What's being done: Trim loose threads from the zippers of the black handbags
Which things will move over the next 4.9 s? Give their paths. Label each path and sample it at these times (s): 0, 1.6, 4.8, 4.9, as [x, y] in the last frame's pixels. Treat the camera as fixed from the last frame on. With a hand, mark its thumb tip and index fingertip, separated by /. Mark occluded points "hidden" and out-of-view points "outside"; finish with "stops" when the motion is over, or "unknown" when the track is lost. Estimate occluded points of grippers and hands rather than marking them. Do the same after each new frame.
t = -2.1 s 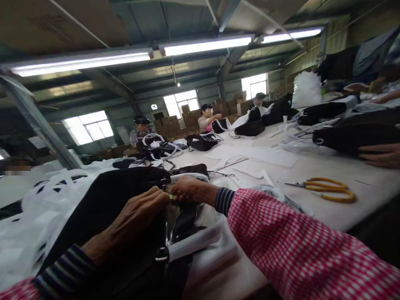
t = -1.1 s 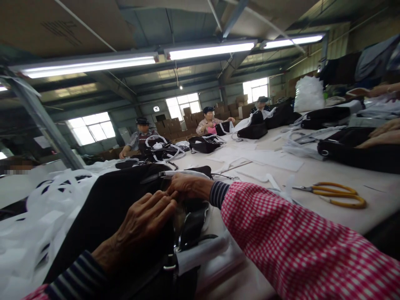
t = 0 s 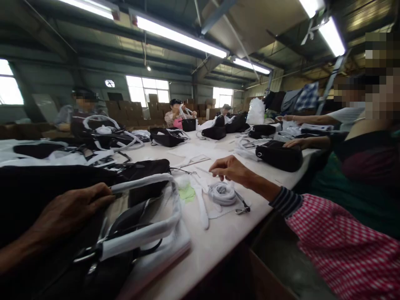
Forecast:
coiled white-wrapped shoulder strap: [222, 193] [222, 193] [212, 193] [203, 192]
right hand: [213, 175]/[210, 176] [227, 176]/[228, 177] [232, 195]/[230, 196] [214, 186]/[212, 185]

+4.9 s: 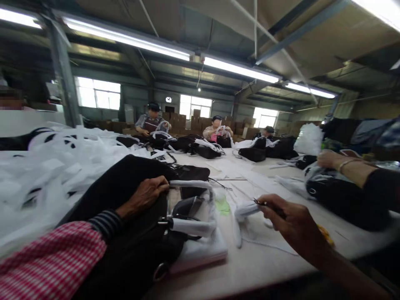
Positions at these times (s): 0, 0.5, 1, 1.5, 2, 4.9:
black handbag with white-wrapped handles: [172, 218] [173, 222] [173, 224] [173, 223] [172, 222] [185, 209]
coiled white-wrapped shoulder strap: [248, 210] [212, 211] [207, 209] [208, 210] [207, 206] hidden
right hand: [260, 208]/[257, 207] [185, 193]/[183, 195] [183, 192]/[182, 194] [183, 190]/[183, 192] [180, 195]/[178, 196] [173, 197]/[175, 190]

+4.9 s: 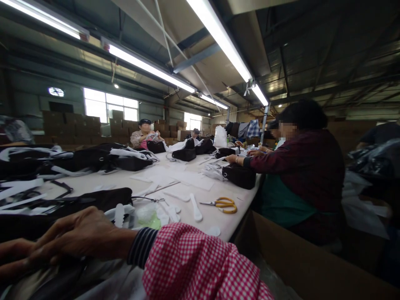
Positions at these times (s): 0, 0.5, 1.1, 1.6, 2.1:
black handbag with white-wrapped handles: [69, 279] [62, 279] outside outside outside
coiled white-wrapped shoulder strap: hidden [124, 247] [116, 252] [113, 263] hidden
right hand: [28, 277]/[36, 259] [85, 240]/[89, 239] [66, 205]/[80, 204] [21, 236]/[42, 237] [18, 247]/[32, 252]

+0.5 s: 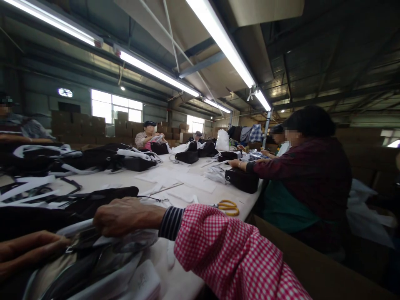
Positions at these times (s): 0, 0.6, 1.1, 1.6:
black handbag with white-wrapped handles: [81, 267] outside outside outside
coiled white-wrapped shoulder strap: [134, 242] [128, 246] [125, 256] hidden
right hand: [101, 233]/[104, 232] [86, 199]/[97, 199] [52, 225]/[66, 227] [48, 234]/[58, 239]

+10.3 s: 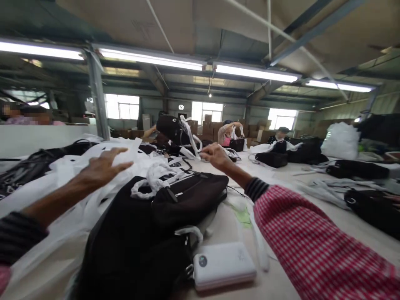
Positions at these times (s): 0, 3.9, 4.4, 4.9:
large black zippered bag: [153, 221] [165, 213] [171, 207] [171, 204]
white power bank: [224, 265] [224, 265] [224, 265] [234, 267]
left hand: [131, 160]/[127, 150] [134, 203]/[134, 206] [142, 226]/[146, 201] [143, 227]/[144, 206]
right hand: [200, 164]/[201, 162] [181, 212]/[171, 207] [181, 214]/[173, 208] [255, 263]/[251, 254]

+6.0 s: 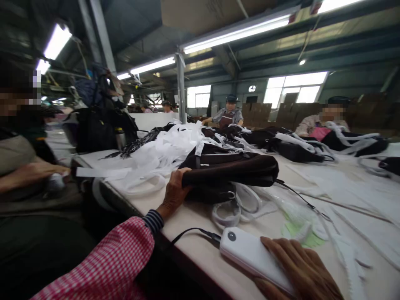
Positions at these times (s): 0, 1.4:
large black zippered bag: [225, 171] [224, 181]
white power bank: [256, 257] [284, 278]
left hand: [191, 181]/[190, 171] [292, 240]/[281, 201]
right hand: [265, 277]/[263, 242] outside/[376, 245]

